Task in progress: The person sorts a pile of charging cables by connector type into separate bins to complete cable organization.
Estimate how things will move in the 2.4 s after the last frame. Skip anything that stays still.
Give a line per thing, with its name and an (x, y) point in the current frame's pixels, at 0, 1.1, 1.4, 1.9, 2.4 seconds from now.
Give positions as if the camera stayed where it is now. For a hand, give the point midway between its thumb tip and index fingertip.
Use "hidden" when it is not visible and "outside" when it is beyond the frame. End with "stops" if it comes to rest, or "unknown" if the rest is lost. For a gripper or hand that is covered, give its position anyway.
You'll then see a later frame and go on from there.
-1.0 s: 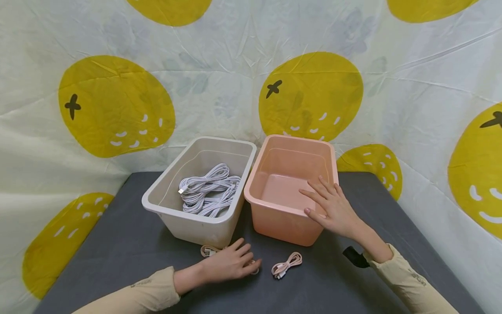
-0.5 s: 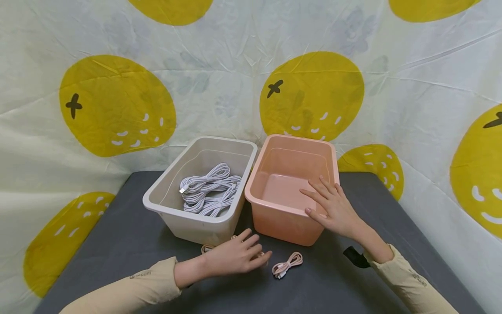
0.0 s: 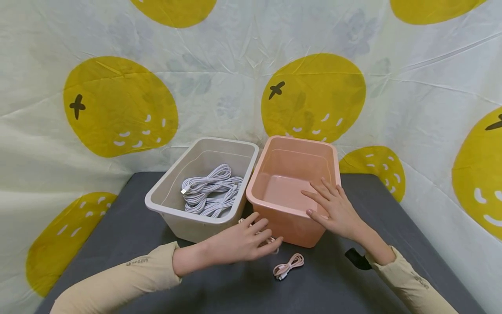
small coiled pink charging cable: (263, 236) (273, 182) (279, 167) (289, 154) (297, 143)
left hand: (278, 241) (281, 180) (286, 163) (302, 147) (305, 141)

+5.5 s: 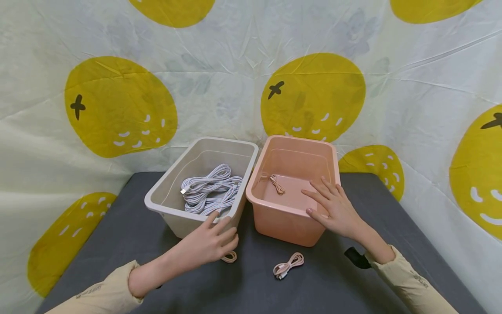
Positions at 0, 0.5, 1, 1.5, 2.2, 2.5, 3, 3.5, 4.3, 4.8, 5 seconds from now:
small coiled pink charging cable: (224, 256) (224, 256) (224, 256) (224, 256) (220, 252) (218, 254) (221, 255) (230, 253) (252, 240) (257, 222) (262, 215)
left hand: (236, 238) (232, 257) (234, 259) (235, 260) (237, 264) (238, 267) (241, 265) (252, 263) (268, 250) (273, 229) (276, 223)

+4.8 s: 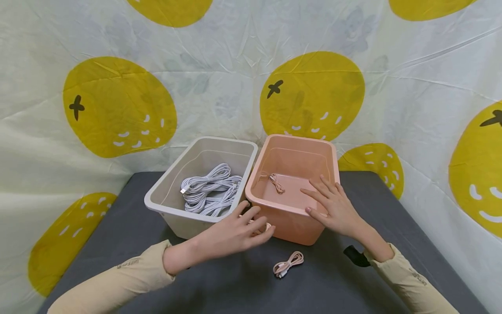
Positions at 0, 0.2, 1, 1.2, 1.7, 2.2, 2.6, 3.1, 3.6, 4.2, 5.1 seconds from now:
small coiled pink charging cable: (256, 222) (260, 215) (272, 168) (277, 156) (282, 139) (281, 190) stops
left hand: (272, 229) (275, 222) (282, 171) (286, 160) (293, 142) (291, 143) (286, 147) (283, 156) (279, 170) (266, 197) (273, 238)

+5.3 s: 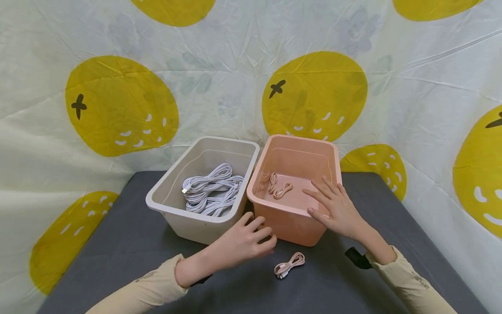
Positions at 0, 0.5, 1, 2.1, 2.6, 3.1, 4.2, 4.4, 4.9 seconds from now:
small coiled pink charging cable: (289, 265) (289, 265) (289, 265) (293, 263) (292, 264) (292, 259) (287, 237) (284, 230) (283, 208)
left hand: (279, 246) (288, 261) (294, 265) (306, 268) (303, 267) (300, 261) (292, 237) (288, 231) (286, 207)

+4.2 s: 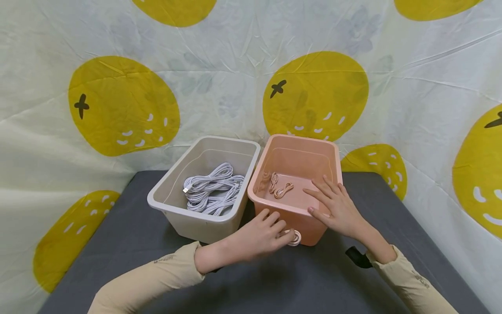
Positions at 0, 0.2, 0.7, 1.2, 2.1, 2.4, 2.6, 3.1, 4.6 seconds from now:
small coiled pink charging cable: (288, 236) (285, 228) (283, 207) (287, 176) (306, 141) (304, 139) (302, 137) (284, 185) (284, 185)
left hand: (292, 236) (288, 230) (287, 206) (289, 172) (309, 140) (309, 139) (306, 138) (298, 139) (241, 189)

